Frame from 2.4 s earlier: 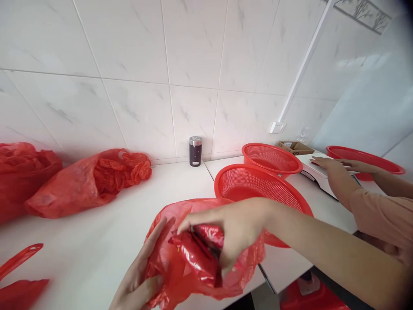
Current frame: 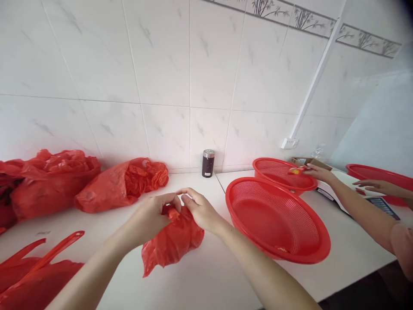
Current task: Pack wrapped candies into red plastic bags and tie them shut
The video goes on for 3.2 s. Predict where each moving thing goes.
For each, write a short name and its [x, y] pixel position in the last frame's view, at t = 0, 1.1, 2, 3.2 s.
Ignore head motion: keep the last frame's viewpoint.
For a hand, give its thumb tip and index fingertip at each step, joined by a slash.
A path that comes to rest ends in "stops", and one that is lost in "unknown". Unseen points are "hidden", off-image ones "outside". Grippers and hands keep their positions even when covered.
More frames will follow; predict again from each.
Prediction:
red plastic bag: [173, 239] [170, 256] [174, 247] hidden
left hand: [171, 215]/[179, 215] [154, 229]/[159, 234] [143, 241]/[147, 250] [114, 244]/[112, 236]
right hand: [182, 194]/[175, 194] [182, 219]/[183, 223] [201, 214]/[200, 218] [205, 214]/[206, 209]

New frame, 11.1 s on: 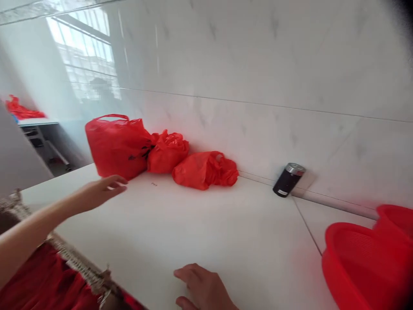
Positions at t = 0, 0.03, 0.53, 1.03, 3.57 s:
red plastic bag stuffed with crumpled bags: [205, 171] [205, 171] [212, 170] [214, 181] [204, 171]
red plastic colander basket: [368, 271] [368, 271] [368, 271] [368, 271] outside
red plastic colander basket: [397, 226] [397, 226] [397, 226] [397, 226] outside
right hand: outside/[170, 277] [187, 302]/[181, 274] [248, 214]/[246, 204] [239, 200]/[242, 190] outside

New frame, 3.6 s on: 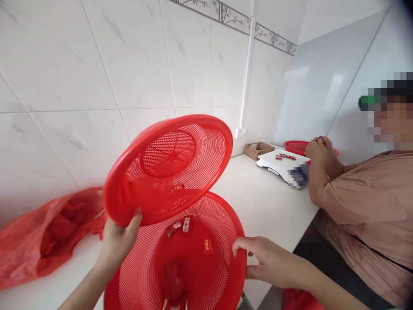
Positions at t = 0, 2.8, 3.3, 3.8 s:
red plastic colander basket: [169, 168] [237, 177] stops
red plastic colander basket: [177, 263] [174, 208] stops
red plastic bag: hidden [123, 274] [92, 301] [139, 308]
left hand: [142, 209]/[141, 209] [104, 281]/[122, 277] unknown
right hand: [241, 279]/[234, 264] [146, 264]/[141, 247] [156, 261]/[157, 261] [198, 260]/[200, 260]

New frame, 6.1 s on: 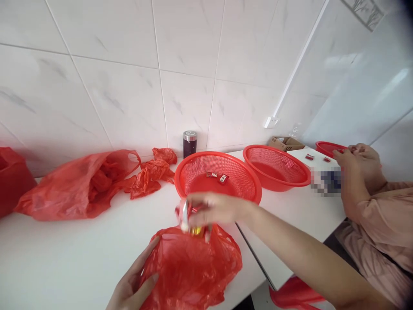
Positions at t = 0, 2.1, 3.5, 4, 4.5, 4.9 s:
red plastic bag: [190, 267] hidden [139, 299] outside [142, 301] outside
handful of red and white wrapped candies: [217, 177] [171, 257] hidden hidden hidden hidden
right hand: [188, 219]/[179, 215] [180, 267]/[165, 256] [232, 200]/[233, 188] [237, 195]/[239, 192] [127, 203]/[108, 183] outside

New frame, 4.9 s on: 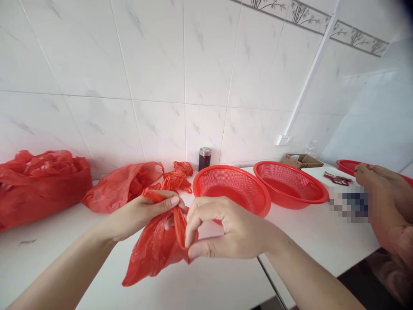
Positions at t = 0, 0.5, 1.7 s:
red plastic bag: [158, 241] [188, 246] [198, 256]
left hand: [180, 198]/[182, 218] [176, 211]/[187, 205] [187, 231]/[188, 239]
right hand: [189, 238]/[189, 235] [188, 205]/[179, 203] [211, 246]/[213, 245]

